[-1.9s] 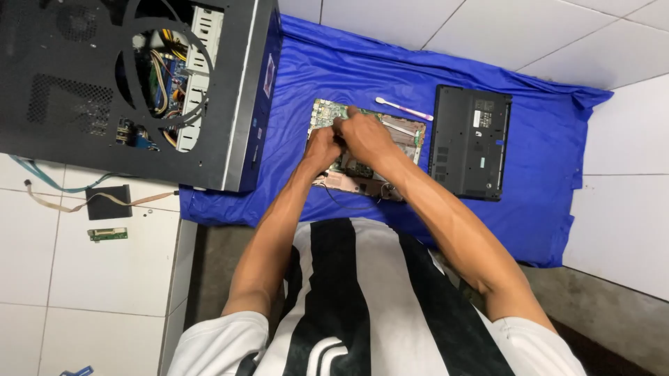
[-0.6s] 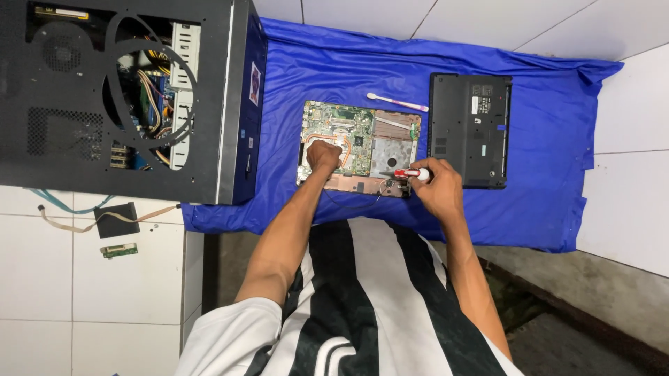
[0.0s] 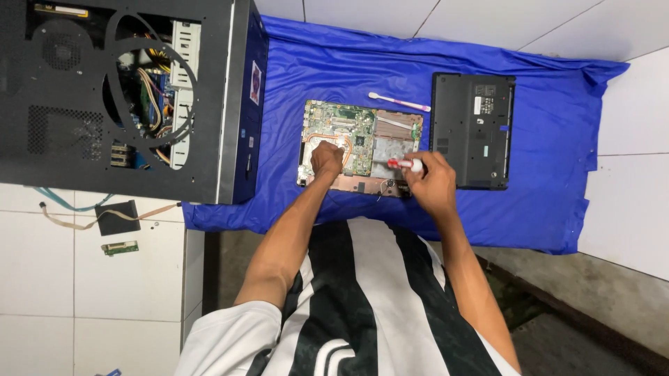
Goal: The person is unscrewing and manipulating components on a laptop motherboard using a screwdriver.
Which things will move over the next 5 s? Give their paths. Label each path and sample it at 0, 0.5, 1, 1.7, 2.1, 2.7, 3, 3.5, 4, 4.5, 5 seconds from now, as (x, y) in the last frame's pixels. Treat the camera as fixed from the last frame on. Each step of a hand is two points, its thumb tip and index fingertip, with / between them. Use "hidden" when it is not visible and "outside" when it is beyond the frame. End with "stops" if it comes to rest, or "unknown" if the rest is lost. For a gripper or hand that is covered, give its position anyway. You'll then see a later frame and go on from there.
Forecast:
screwdriver with stars-and-stripes handle: (400, 164) (370, 125) (366, 125) (367, 127) (367, 127) (367, 127) (366, 130) (364, 129) (366, 128) (367, 126) (358, 128)
left hand: (339, 149)/(335, 150) (338, 154)/(339, 150) (337, 155)/(339, 150) (337, 156)/(339, 150) (337, 156)/(339, 151) (337, 156)/(339, 151) (337, 156)/(339, 151) (337, 156)/(339, 151) (337, 156)/(339, 151) (337, 156)/(339, 151) (349, 136)/(355, 119)
right hand: (409, 171)/(408, 158) (373, 133)/(373, 117) (369, 134)/(369, 117) (371, 135)/(370, 120) (370, 135)/(369, 120) (372, 136)/(369, 120) (370, 138)/(367, 124) (371, 137)/(367, 122) (371, 136)/(369, 121) (371, 133)/(370, 118) (361, 133)/(354, 121)

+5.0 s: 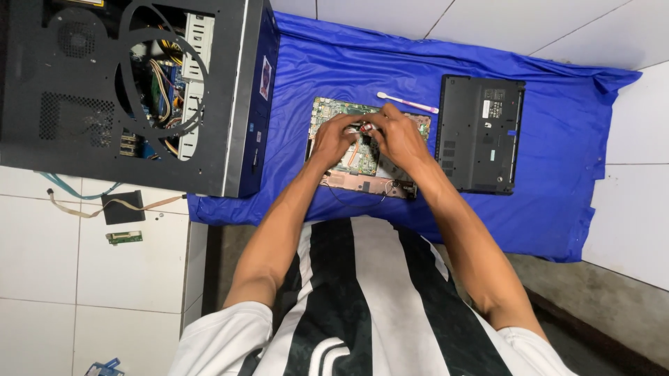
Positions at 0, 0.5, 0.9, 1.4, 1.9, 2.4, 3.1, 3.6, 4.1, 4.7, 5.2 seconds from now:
screwdriver with stars-and-stripes handle: (367, 127) (364, 120) (364, 122) (363, 121) (362, 122) (360, 119) (355, 110) (346, 116) (343, 118) (342, 119) (339, 123)
left hand: (358, 135)/(364, 119) (359, 134)/(365, 127) (358, 132)/(365, 127) (361, 134)/(369, 124) (360, 134)/(364, 128) (362, 134)/(366, 127) (349, 124)/(358, 107) (338, 130)/(344, 119) (337, 133)/(342, 123) (338, 131)/(343, 124) (346, 133)/(347, 123)
right hand: (370, 133)/(364, 120) (362, 128)/(366, 118) (357, 139)/(359, 108) (364, 122)/(366, 111) (358, 137)/(357, 103) (368, 133)/(360, 107) (354, 118)/(356, 103) (344, 124)/(346, 111) (343, 126)/(345, 112) (343, 129)/(344, 114) (347, 132)/(339, 125)

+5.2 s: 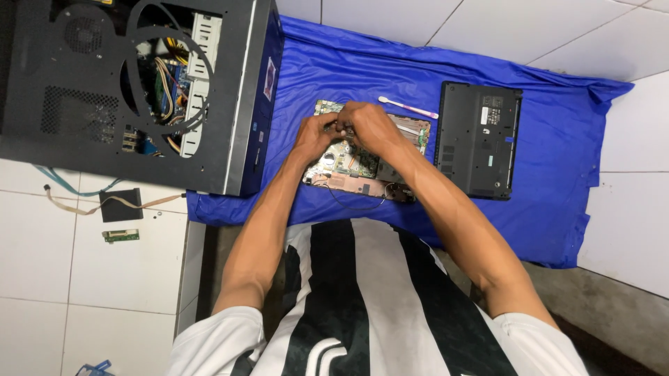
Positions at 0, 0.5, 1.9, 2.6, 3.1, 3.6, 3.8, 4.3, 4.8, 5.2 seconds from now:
screwdriver with stars-and-stripes handle: (342, 124) (341, 119) (343, 110) (469, 206) (458, 212) (449, 212) (448, 208) (395, 164) (382, 141) (375, 139)
left hand: (348, 134)/(349, 124) (335, 129)/(341, 126) (334, 123)/(343, 117) (354, 149)/(347, 149) (351, 148)/(344, 150) (346, 151)/(345, 152) (347, 154)/(347, 153) (343, 158)/(345, 148) stops
right hand: (349, 134)/(341, 126) (336, 127)/(337, 102) (336, 120)/(343, 104) (501, 191)/(480, 201) (488, 191)/(465, 199) (476, 190)/(453, 198) (475, 186)/(452, 193) (401, 156)/(401, 154) (380, 149)/(389, 133) (372, 147)/(379, 130)

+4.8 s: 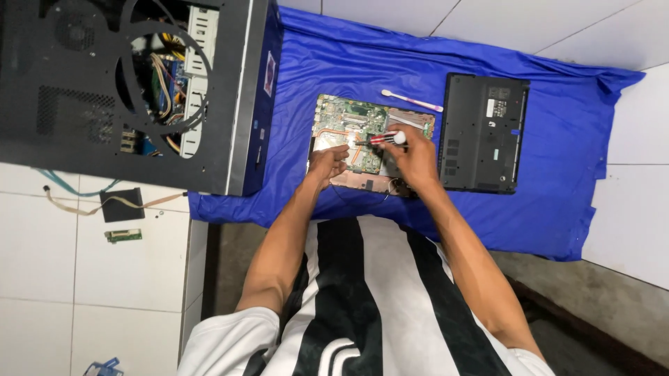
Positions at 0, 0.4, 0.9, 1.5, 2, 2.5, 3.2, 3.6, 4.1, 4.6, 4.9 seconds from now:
screwdriver with stars-and-stripes handle: (383, 139) (375, 136) (374, 139) (332, 132) (299, 127) (297, 95) (298, 138) (295, 150) (294, 157) stops
left hand: (342, 155)/(344, 147) (341, 158)/(344, 147) (341, 160)/(344, 147) (341, 161)/(344, 148) (340, 159)/(343, 147) (294, 129)/(300, 92) (303, 142)/(296, 140) (299, 156)/(290, 150) (334, 131)/(337, 130) stops
right hand: (381, 147)/(389, 130) (372, 144)/(380, 127) (371, 147)/(379, 129) (356, 140)/(358, 137) (351, 149)/(350, 137) (410, 175)/(407, 170) (422, 138)/(422, 123) (365, 135)/(362, 129) (359, 131)/(361, 128) stops

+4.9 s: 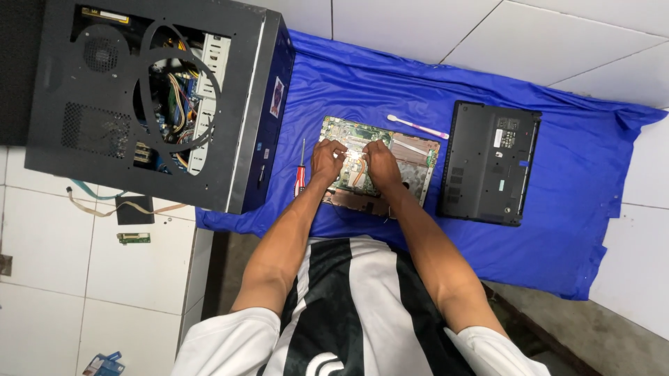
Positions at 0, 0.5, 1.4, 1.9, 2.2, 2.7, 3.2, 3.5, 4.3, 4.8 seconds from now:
screwdriver with stars-and-stripes handle: (300, 175) (300, 175) (351, 176) (370, 163) (369, 166) (367, 167) (366, 169) (355, 168) (353, 168) (352, 163)
left hand: (342, 155)/(345, 152) (340, 156)/(345, 152) (346, 161)/(343, 161) (345, 183)/(347, 168) (346, 184)/(350, 167) (345, 184)/(348, 168) (345, 185)/(348, 168) (352, 176)/(356, 163) (355, 177)/(355, 173) (355, 173)/(357, 168)
right hand: (363, 154)/(366, 151) (364, 160)/(367, 152) (344, 195)/(343, 175) (373, 167)/(374, 154) (370, 171)/(371, 158) (370, 172)/(370, 160) (362, 176)/(362, 164) (356, 181)/(345, 177) (353, 179)/(347, 165) (360, 179)/(354, 163)

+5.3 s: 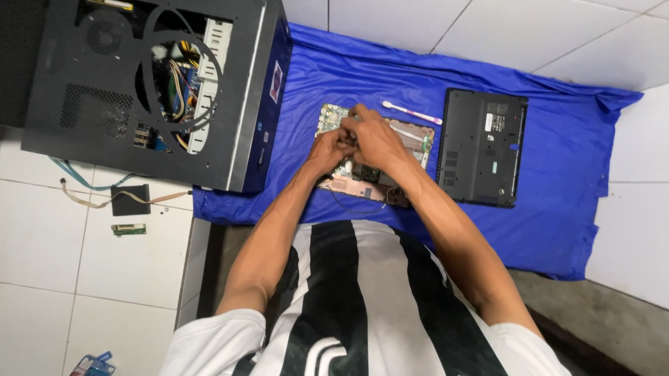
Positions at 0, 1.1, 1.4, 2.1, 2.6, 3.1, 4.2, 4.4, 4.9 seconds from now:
screwdriver with stars-and-stripes handle: (350, 138) (321, 133) stops
left hand: (355, 151)/(350, 146) (335, 152)/(337, 150) (345, 159)/(351, 155) (343, 160)/(349, 153) (345, 155)/(346, 150) (349, 148)/(345, 150) (351, 151)/(345, 153) (352, 150)/(345, 152) (350, 162)/(350, 166)
right hand: (361, 156)/(344, 129) (362, 161)/(358, 156) (361, 161)/(355, 155) (362, 160)/(354, 156) (365, 158)/(357, 151) (368, 152)/(365, 151) (361, 138)/(365, 135) (360, 137)/(363, 134) (365, 151)/(366, 146)

